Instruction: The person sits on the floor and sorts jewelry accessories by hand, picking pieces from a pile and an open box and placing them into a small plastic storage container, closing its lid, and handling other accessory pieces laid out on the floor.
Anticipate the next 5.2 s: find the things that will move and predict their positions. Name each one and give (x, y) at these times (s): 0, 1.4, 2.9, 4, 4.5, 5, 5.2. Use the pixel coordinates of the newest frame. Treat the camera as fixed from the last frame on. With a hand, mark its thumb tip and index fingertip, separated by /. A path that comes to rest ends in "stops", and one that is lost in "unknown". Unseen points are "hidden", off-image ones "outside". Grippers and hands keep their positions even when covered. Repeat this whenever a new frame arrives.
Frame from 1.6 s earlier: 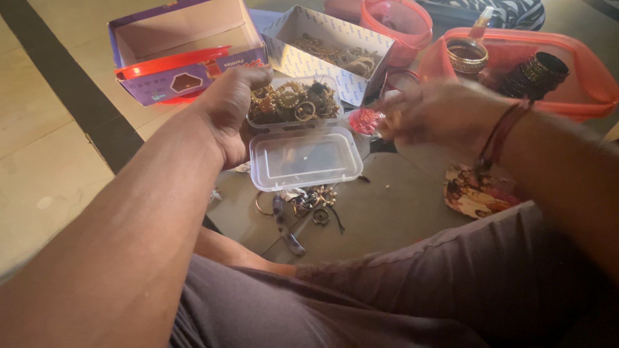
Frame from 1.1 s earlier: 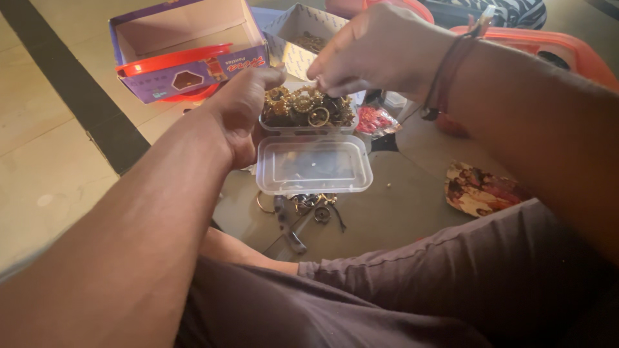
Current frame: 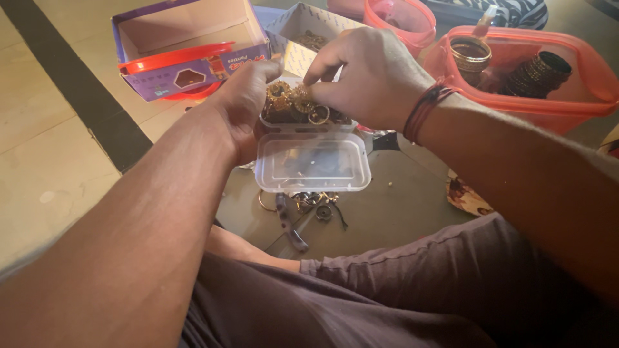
clear plastic jewelry container with hinged lid: (309, 123) (221, 75) (171, 59) (180, 60) (251, 80) stops
small shiny packet of dark jewelry: (310, 199) (310, 199) (381, 138) hidden (374, 147) stops
left hand: (282, 66)/(324, 87) (191, 36)/(205, 45) (111, 17)/(125, 35) (153, 37)/(176, 51) (185, 29)/(210, 44) (186, 33)/(216, 47) (183, 34)/(215, 48)
right hand: (322, 93)/(316, 87) (330, 183)/(329, 162) (389, 148)/(385, 130) (320, 171)/(318, 167) (297, 50)/(286, 45) (297, 64)/(289, 56) (312, 58)/(300, 54)

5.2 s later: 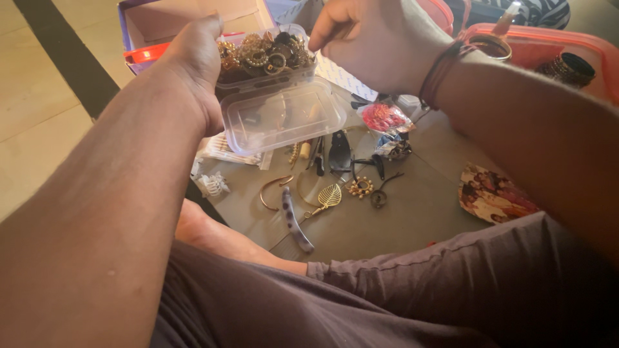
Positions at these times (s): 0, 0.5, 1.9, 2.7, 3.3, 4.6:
clear plastic jewelry container with hinged lid: (270, 74) (269, 74) (195, 41) (440, 185) (450, 194) (428, 203)
left hand: (204, 23)/(234, 39) (186, 24)/(222, 38) outside (382, 116)/(433, 149) (445, 152)/(416, 150) (362, 100)/(358, 161)
right hand: (334, 53)/(322, 48) (362, 56)/(339, 48) (345, 134)/(339, 88) (491, 142)/(479, 125) (498, 160)/(472, 140) (455, 206)/(448, 149)

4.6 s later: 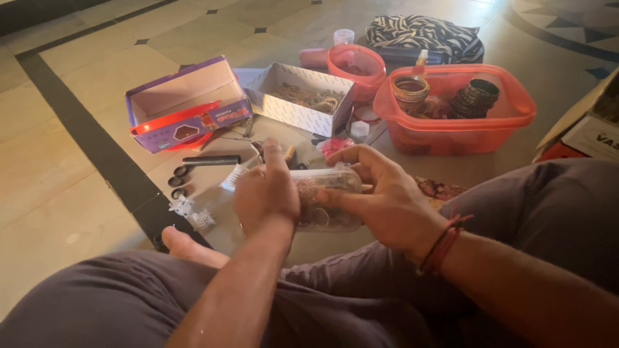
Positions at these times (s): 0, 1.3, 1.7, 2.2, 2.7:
clear plastic jewelry container with hinged lid: (324, 199) (321, 205) (317, 206) (327, 189) (330, 188)
left hand: (272, 139)/(286, 179) (270, 138)/(282, 169) (264, 137)/(275, 161) (282, 132)/(297, 137) (301, 140)/(314, 155)
right hand: (322, 195)/(325, 162) (343, 178)/(328, 192) (336, 191)/(342, 177) (356, 171)/(350, 164) (361, 170)/(358, 159)

